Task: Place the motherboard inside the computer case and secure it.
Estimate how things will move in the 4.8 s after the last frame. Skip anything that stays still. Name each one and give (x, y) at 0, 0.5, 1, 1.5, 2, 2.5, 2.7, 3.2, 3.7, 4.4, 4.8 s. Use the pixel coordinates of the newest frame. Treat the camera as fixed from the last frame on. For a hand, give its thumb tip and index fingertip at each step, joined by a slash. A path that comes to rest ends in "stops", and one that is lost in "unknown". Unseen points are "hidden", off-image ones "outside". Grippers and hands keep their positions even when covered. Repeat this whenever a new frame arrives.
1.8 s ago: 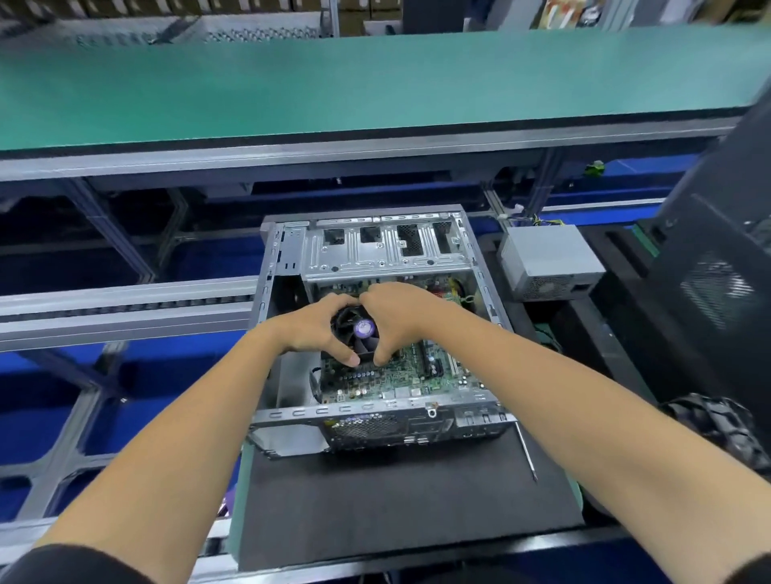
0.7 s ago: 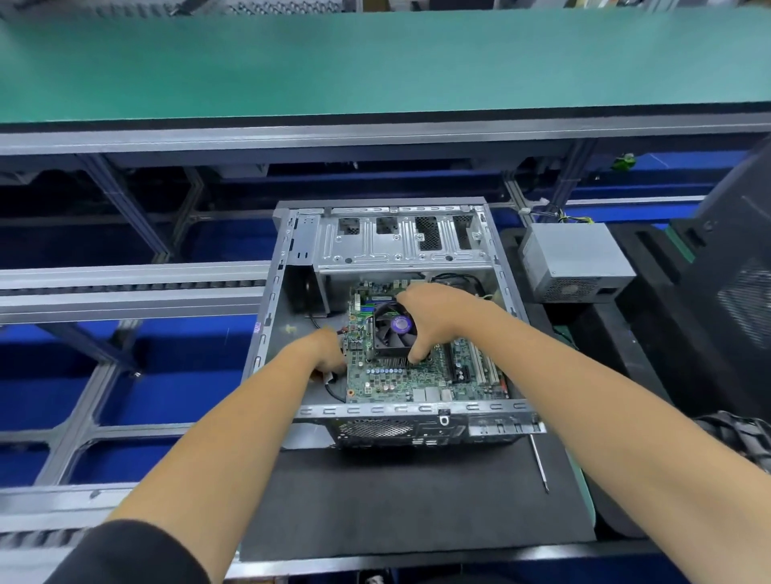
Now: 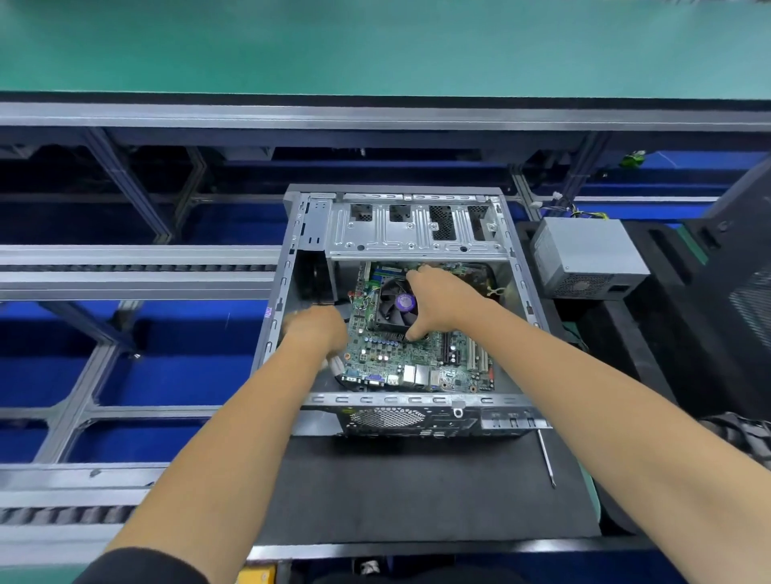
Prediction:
green motherboard with CPU fan: (420, 328) (424, 346) (424, 352) (426, 350) (426, 348) (426, 351) (428, 348) (428, 351) (426, 347) (426, 349) (432, 347)
left hand: (321, 332)/(324, 328) (342, 309)/(343, 313) (353, 310)/(353, 311) (368, 324)/(364, 322) (369, 318)/(358, 328) (345, 349)/(339, 355) (353, 338)/(341, 348) (376, 321)/(364, 325) (368, 306)/(377, 307) (387, 316)/(387, 308) (407, 378)/(419, 324)
right hand: (405, 336)/(412, 289) (412, 361)/(419, 319) (410, 372)/(421, 327) (415, 377)/(404, 314) (420, 374)/(400, 309) (415, 380)/(400, 305) (423, 376)/(399, 308) (426, 378)/(395, 308) (427, 376)/(400, 319) (420, 385)/(402, 309) (430, 360)/(434, 333)

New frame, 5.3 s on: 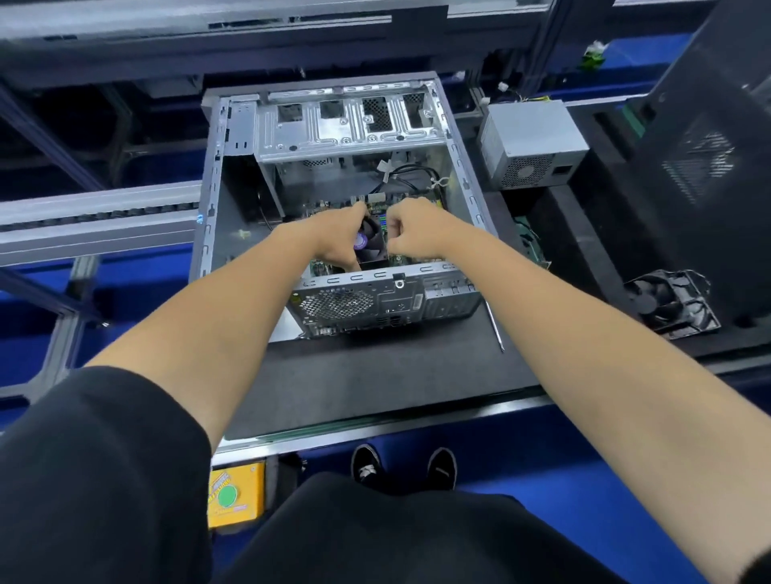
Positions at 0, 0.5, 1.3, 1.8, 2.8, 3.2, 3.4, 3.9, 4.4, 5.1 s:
green motherboard with CPU fan: (381, 243) (381, 243) (380, 244) (390, 240) (396, 246) (398, 244) (398, 241) (392, 241) stops
left hand: (356, 268)/(356, 226) (356, 275)/(364, 226) (363, 272)/(362, 227) (414, 243)/(414, 249) (419, 285)/(414, 306) (417, 288)/(418, 307) (425, 256)/(431, 265) (375, 257)/(393, 242) (384, 255)/(397, 260) (383, 255)/(393, 256)
right hand: (394, 243)/(398, 241) (404, 287)/(408, 277) (403, 263)/(418, 266) (374, 312)/(397, 320) (409, 317)/(431, 321) (412, 320)/(435, 328) (414, 325)/(440, 334) (411, 317)/(434, 329) (414, 314)/(431, 325) (411, 319)/(431, 323)

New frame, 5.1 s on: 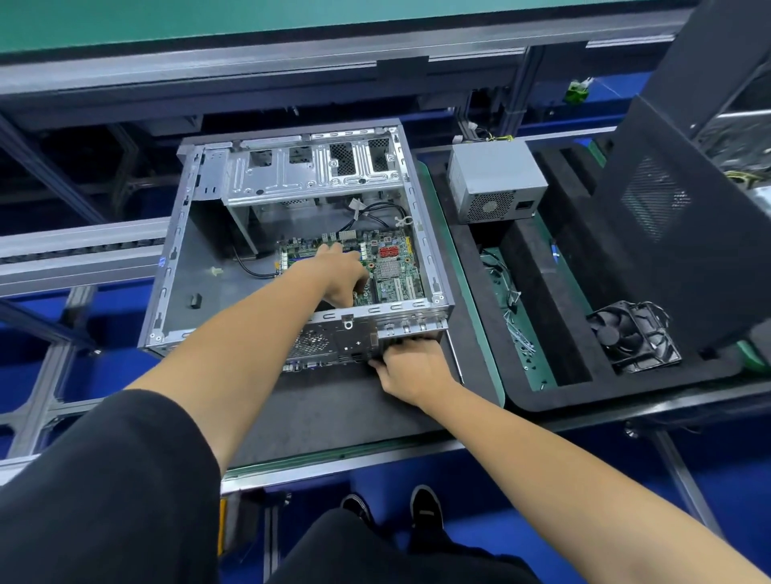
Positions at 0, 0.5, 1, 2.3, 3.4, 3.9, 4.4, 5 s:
green motherboard with CPU fan: (352, 276) (351, 274) (351, 276) (345, 276) (335, 282) (343, 279) (341, 277) (342, 284)
black cable with white label: hidden hidden hidden hidden hidden (260, 308) (252, 329) (249, 334)
left hand: (344, 290)/(356, 291) (341, 291)/(362, 302) (344, 294)/(358, 304) (376, 293)/(370, 271) (257, 316)/(258, 311) (268, 280)/(271, 278) (268, 299)/(274, 298) (285, 325)/(276, 330)
right hand: (371, 353)/(394, 356) (365, 354)/(394, 360) (365, 353)/(395, 360) (363, 379)/(378, 378) (308, 304)/(306, 246) (301, 278)/(319, 251) (302, 275)/(320, 257) (324, 319)/(289, 265)

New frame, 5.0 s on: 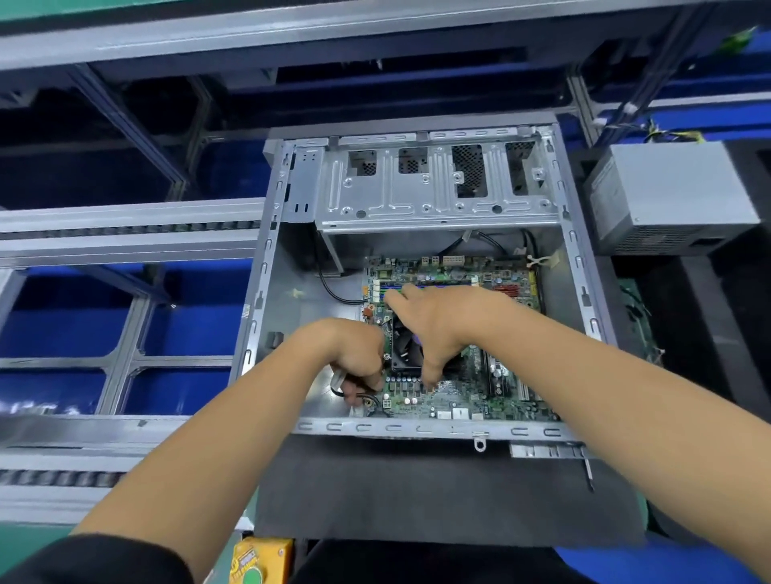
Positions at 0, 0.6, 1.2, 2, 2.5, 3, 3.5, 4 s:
green motherboard with CPU fan: (452, 341) (454, 312) (451, 312) (452, 312) (452, 312) (452, 312) (453, 314) (447, 322)
black cable with white label: (336, 388) (338, 381) (340, 383) (340, 386) (340, 387) (344, 386) (347, 387) (350, 367)
left hand: (377, 380)/(366, 385) (380, 375)/(371, 366) (377, 359)/(363, 359) (374, 372)/(372, 375) (369, 367)/(371, 383) (373, 361)/(372, 373) (385, 372)/(379, 372) (352, 312)/(355, 331)
right hand: (429, 389)/(386, 302) (417, 340)/(395, 259) (416, 336)/(389, 255) (415, 335)/(390, 257) (413, 336)/(389, 258) (414, 335)/(388, 258) (415, 335)/(387, 254) (414, 350)/(395, 266)

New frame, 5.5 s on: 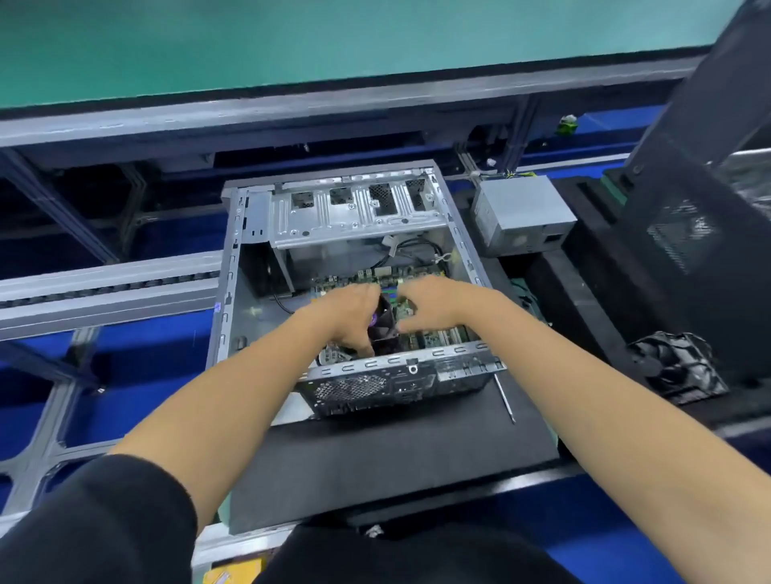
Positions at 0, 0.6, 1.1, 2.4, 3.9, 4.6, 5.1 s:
left hand: (371, 351)/(371, 309) (364, 343)/(369, 310) (369, 353)/(370, 308) (375, 339)/(372, 304) (377, 342)/(379, 301) (391, 350)/(384, 303) (388, 351)/(382, 303)
right hand: (393, 325)/(398, 299) (416, 356)/(431, 357) (428, 369)/(428, 360) (411, 401)/(439, 413) (415, 401)/(448, 406) (417, 400)/(446, 412) (428, 397)/(455, 420)

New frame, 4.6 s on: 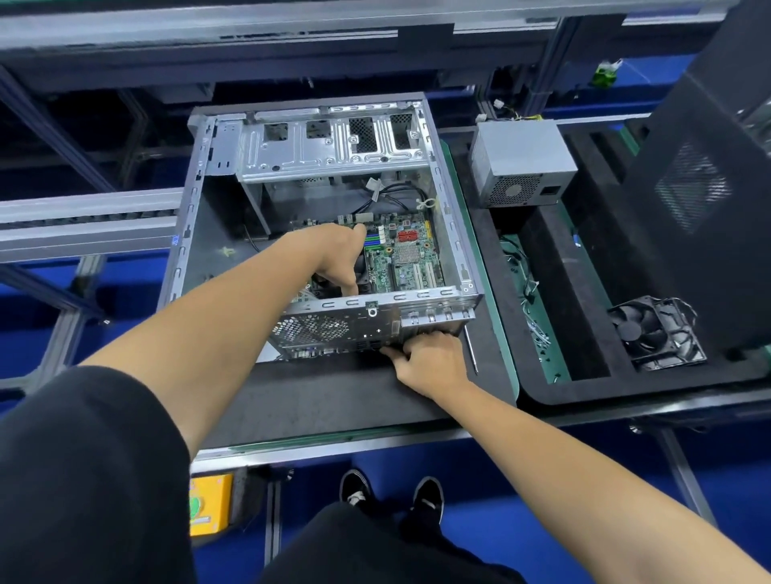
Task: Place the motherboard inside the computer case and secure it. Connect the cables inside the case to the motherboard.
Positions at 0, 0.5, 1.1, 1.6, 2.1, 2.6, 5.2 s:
green motherboard with CPU fan: (366, 261) (366, 261) (366, 265) (365, 267) (366, 268) (370, 268) (368, 314)
left hand: (357, 292)/(355, 244) (354, 293)/(353, 244) (383, 223)/(356, 231) (380, 230)/(365, 213) (382, 236)/(366, 219) (379, 229)/(365, 217) unknown
right hand: (380, 344)/(410, 359) (390, 341)/(415, 366) (391, 347)/(414, 366) (393, 350)/(417, 367) (383, 350)/(408, 365) (385, 362)/(399, 366) unknown

